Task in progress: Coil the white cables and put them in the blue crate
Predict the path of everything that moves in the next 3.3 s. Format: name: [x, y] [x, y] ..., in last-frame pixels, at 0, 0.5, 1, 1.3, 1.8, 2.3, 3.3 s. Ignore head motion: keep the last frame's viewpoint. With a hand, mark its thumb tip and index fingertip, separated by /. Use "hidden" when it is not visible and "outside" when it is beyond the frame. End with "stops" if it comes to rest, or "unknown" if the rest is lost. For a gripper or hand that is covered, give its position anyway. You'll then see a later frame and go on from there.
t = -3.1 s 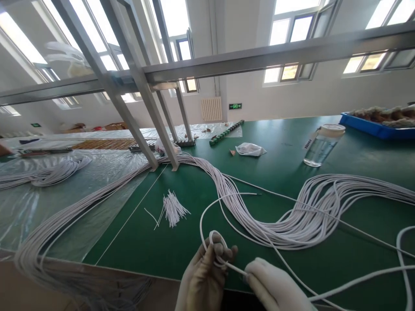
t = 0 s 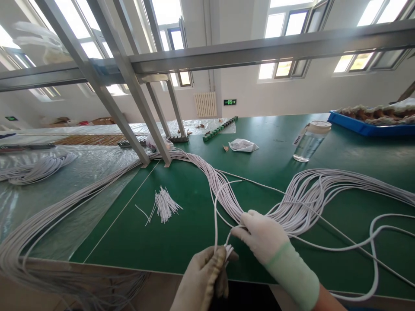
white cable: [226, 252] [209, 240] [214, 255] [212, 243] [201, 244] [218, 258] [206, 265]
left hand: [227, 244]/[234, 263] [202, 226]/[213, 225] [216, 249]/[221, 257] [207, 239]/[214, 236] [192, 226]/[206, 227] [216, 252]/[230, 264] [202, 246]/[219, 268]
right hand: [235, 228]/[243, 235] [225, 268]/[223, 278] [235, 223]/[243, 231] [223, 260]/[221, 270] [226, 265]/[227, 278] [228, 227]/[236, 234] [229, 235]/[237, 241]

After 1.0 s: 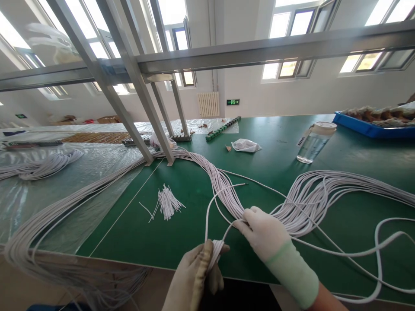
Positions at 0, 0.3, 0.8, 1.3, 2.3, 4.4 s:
white cable: [216, 253] [214, 241] [204, 242] [220, 256] [209, 263] [200, 262]
left hand: [219, 246]/[224, 254] [209, 236]/[217, 235] [195, 224]/[209, 225] [219, 250]/[233, 262] [205, 244]/[222, 265] [197, 240]/[204, 264]
right hand: [237, 222]/[245, 230] [225, 258]/[223, 268] [227, 264]/[229, 276] [230, 226]/[238, 233] [231, 234]/[239, 240] [231, 226]/[239, 230]

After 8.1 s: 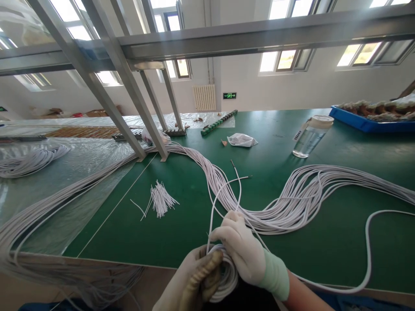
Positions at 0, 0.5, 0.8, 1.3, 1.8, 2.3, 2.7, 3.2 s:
white cable: [224, 275] [223, 281] [220, 269] [222, 261] [219, 263] [228, 263] [224, 263] [222, 261]
left hand: [222, 248]/[221, 270] [215, 280]/[205, 265] unknown
right hand: [223, 248]/[212, 244] [215, 236]/[208, 234] [219, 233]/[221, 250] [225, 248]/[221, 242] [225, 254]/[218, 238] [227, 250]/[228, 232] [223, 252]/[223, 256] [230, 258]/[226, 249]

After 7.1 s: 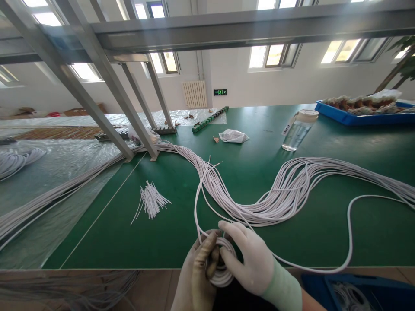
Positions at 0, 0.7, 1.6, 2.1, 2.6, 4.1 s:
white cable: [221, 261] [223, 269] [215, 272] hidden hidden [222, 264]
white twist tie: [224, 234] [221, 242] [218, 245] [224, 270] [224, 264] [232, 249]
right hand: [227, 249]/[218, 225] [228, 244]/[218, 238] [223, 244]/[220, 247] [227, 258]/[213, 255] [233, 262]/[232, 265] [234, 244]/[242, 251]

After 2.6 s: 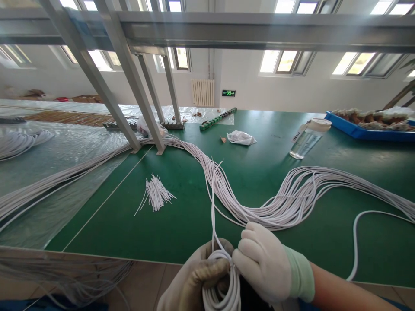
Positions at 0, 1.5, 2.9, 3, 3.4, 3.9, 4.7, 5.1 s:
white twist tie: [232, 264] [238, 250] [240, 246] [240, 246] [240, 246] [243, 252] [242, 243] [241, 240]
right hand: [240, 263]/[237, 266] [239, 246]/[247, 253] [242, 246]/[239, 247] [241, 247]/[241, 251] [239, 236]/[245, 244] [244, 250]/[244, 254] [249, 248]/[239, 238] [242, 250]/[237, 237]

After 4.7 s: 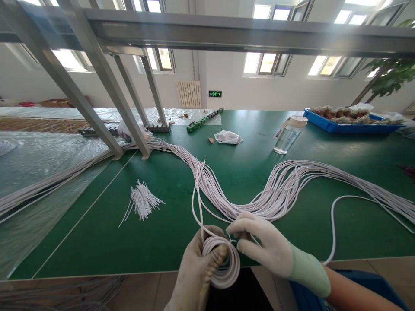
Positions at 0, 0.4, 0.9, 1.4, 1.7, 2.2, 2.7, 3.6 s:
white cable: [222, 262] [222, 256] [223, 243] [223, 246] [228, 245] [236, 241] [238, 226] [240, 219]
left hand: [230, 244]/[221, 238] [224, 233]/[221, 230] unknown
right hand: [239, 244]/[229, 235] [232, 247]/[227, 235] [225, 258]/[227, 259] [230, 260]/[229, 261] [236, 251]/[229, 252] [239, 251]/[233, 249] [240, 227]/[231, 216] [244, 220]/[239, 214]

